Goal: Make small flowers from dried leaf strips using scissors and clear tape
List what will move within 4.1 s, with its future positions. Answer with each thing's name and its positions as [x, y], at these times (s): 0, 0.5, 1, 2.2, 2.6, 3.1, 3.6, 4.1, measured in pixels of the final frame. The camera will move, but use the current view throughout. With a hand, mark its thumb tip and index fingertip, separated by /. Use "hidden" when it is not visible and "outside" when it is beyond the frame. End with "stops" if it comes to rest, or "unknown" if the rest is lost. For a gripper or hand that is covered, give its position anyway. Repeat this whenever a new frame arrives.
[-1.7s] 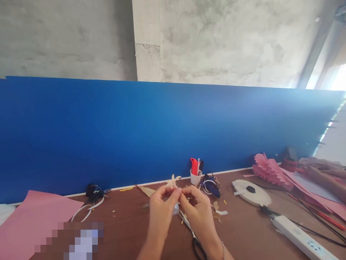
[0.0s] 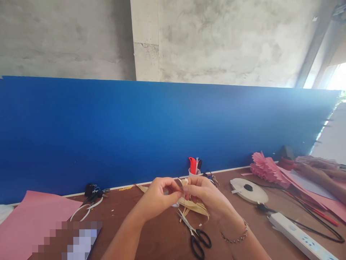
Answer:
dried leaf flower on wire stem: [183, 183] [180, 180] [179, 180] [177, 179] [179, 181] [174, 189] [173, 191] [176, 198]
clear tape spool: [176, 203] hidden hidden [173, 206] [167, 203] [160, 199] [171, 214] [169, 221]
left hand: [183, 194]/[182, 199] [181, 191]/[177, 198] [181, 192]/[178, 196] [181, 187]/[181, 193] [181, 189]/[180, 192] [170, 190]/[174, 200] [168, 191]/[173, 197] [170, 194]/[175, 202]
right hand: [183, 189]/[187, 196] [179, 188]/[182, 190] [179, 187]/[183, 193] [178, 186]/[181, 189] [176, 185]/[181, 191] [186, 187]/[186, 191] [184, 192]/[189, 200] [179, 186]/[186, 198]

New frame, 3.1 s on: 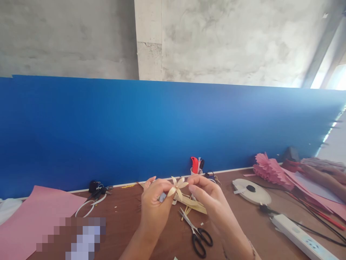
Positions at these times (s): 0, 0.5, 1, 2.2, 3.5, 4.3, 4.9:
dried leaf flower on wire stem: [177, 187] [176, 190] [178, 197] [175, 190] [168, 181] [171, 182] [172, 181]
clear tape spool: [163, 197] [173, 212] [172, 218] [168, 210] [170, 208] [171, 210] [173, 210]
left hand: [173, 188]/[177, 198] [170, 189]/[175, 195] [173, 193]/[177, 200] [171, 187]/[173, 194] [179, 192]/[174, 188] [172, 186]/[176, 192] [175, 188]/[175, 190]
right hand: [188, 185]/[188, 190] [187, 190]/[191, 199] [182, 184]/[189, 196] [181, 190]/[187, 199] [172, 190]/[173, 194] [174, 189]/[174, 192] [175, 189]/[175, 195]

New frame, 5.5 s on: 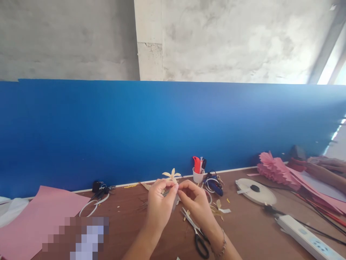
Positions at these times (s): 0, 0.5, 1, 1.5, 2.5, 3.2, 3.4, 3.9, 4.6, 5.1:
dried leaf flower on wire stem: [172, 176] [175, 176] [175, 173] [177, 174] [191, 177] [190, 177] [190, 177] [190, 177] [170, 176] [177, 183]
clear tape spool: [175, 203] [175, 203] hidden hidden hidden hidden hidden hidden [170, 204] [165, 199]
left hand: [176, 184]/[179, 189] [179, 186]/[181, 188] [176, 187]/[178, 188] [177, 184]/[179, 190] [184, 190]/[184, 197] [184, 190]/[185, 196] [183, 190]/[187, 195] [185, 192]/[183, 197] [173, 188]/[175, 193] [178, 191]/[179, 196]
right hand: [177, 189]/[176, 192] [177, 188]/[179, 192] [178, 187]/[179, 191] [179, 186]/[178, 186] [184, 185]/[188, 192] [184, 185]/[187, 192] [184, 185]/[186, 192] [184, 186]/[189, 193] [178, 189]/[176, 187] [177, 192]/[175, 193]

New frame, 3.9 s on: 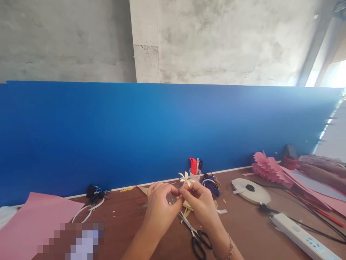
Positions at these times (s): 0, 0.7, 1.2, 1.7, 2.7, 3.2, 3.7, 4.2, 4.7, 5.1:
dried leaf flower on wire stem: [186, 179] [166, 178] [173, 185] [176, 193] [171, 183] [151, 170] [167, 178] [172, 180] [174, 183] [174, 182]
clear tape spool: hidden [166, 207] [161, 202] [161, 204] [164, 212] [154, 202] [162, 208] [163, 213] [161, 216] [161, 216]
left hand: [182, 194]/[180, 199] [169, 191]/[171, 196] [174, 194]/[176, 198] [176, 199]/[178, 206] [173, 195]/[171, 202] [159, 183]/[158, 186] [170, 190]/[171, 193] [175, 196]/[171, 198] [173, 201]/[171, 201] [173, 203]/[172, 201]
right hand: [180, 188]/[185, 195] [174, 191]/[172, 189] [173, 195]/[172, 195] [173, 198]/[174, 204] [179, 193]/[174, 194] [203, 242]/[194, 234] [166, 196]/[168, 198] [171, 199]/[174, 206] [170, 203]/[173, 209] [171, 207]/[175, 210]

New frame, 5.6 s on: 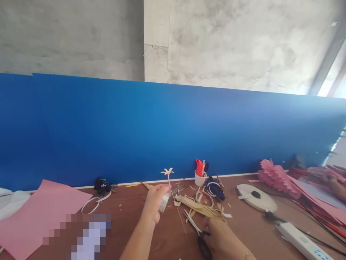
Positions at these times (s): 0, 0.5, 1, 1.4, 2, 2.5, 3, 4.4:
clear tape spool: [164, 202] [165, 205] [166, 204] [167, 206] [170, 209] stops
black-handled scissors: [200, 235] [203, 232] [189, 220] stops
right hand: [208, 235]/[205, 235] [208, 242]/[198, 228] [194, 234]/[186, 222] [194, 230]/[187, 219] [192, 227]/[186, 218] [188, 225]/[184, 219] stops

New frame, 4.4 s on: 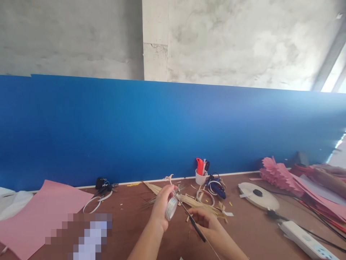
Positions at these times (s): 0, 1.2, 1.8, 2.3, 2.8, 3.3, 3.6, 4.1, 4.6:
dried leaf flower on wire stem: [170, 178] [170, 179] [162, 174] [176, 179] [185, 185] [190, 189] [184, 183] [176, 183] [173, 193]
clear tape spool: [171, 209] [171, 208] [163, 202] [175, 211] [179, 218] [180, 220] [179, 214] [169, 214] [166, 227]
black-handled scissors: [191, 218] [191, 218] [198, 224] [199, 226] [201, 229] stops
left hand: [174, 186]/[175, 189] [174, 185]/[176, 189] [167, 180]/[170, 182] [182, 187]/[183, 190] [189, 194]/[191, 197] [188, 200]/[187, 204] [183, 194]/[183, 200] [175, 194]/[174, 201] [168, 206]/[170, 211]
right hand: [188, 225]/[185, 219] [187, 225]/[185, 218] [205, 233]/[196, 220] [205, 230]/[198, 228] [184, 200]/[185, 207] [186, 200]/[187, 209] [190, 198]/[188, 206] [223, 212]/[228, 223] [221, 211]/[225, 221]

